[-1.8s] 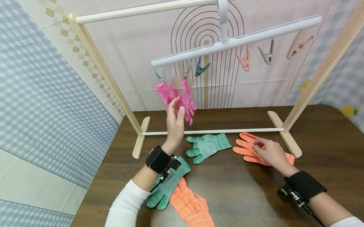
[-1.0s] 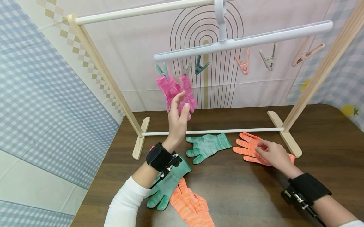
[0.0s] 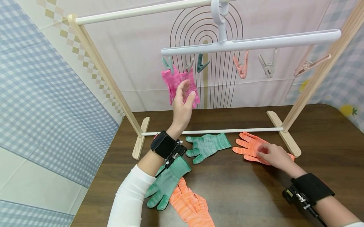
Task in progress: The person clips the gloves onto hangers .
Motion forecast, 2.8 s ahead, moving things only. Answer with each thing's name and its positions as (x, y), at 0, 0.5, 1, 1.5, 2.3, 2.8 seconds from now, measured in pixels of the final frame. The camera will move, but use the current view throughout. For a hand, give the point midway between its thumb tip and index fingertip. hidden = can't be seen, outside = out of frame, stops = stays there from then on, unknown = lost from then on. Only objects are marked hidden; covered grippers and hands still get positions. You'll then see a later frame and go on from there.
left hand: (192, 86) (192, 82) (194, 81) (195, 79) (198, 73) (202, 69)

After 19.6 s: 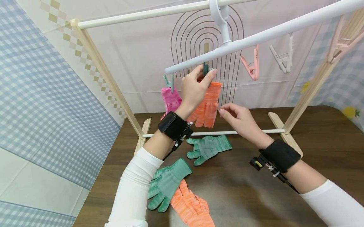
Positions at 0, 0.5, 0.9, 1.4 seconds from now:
right hand: (221, 112) (217, 138) (216, 146) (216, 152)

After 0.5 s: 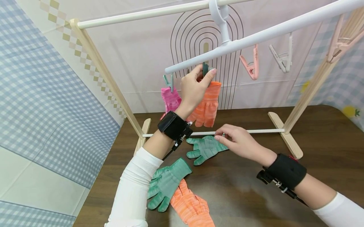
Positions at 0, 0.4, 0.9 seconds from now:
right hand: (217, 137) (216, 146) (216, 152)

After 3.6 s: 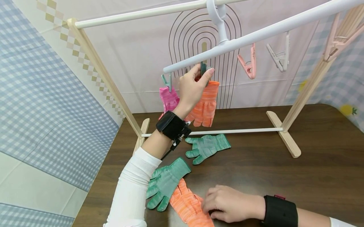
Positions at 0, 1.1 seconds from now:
orange knit glove: (191, 206) (200, 204)
right hand: (208, 216) (222, 215)

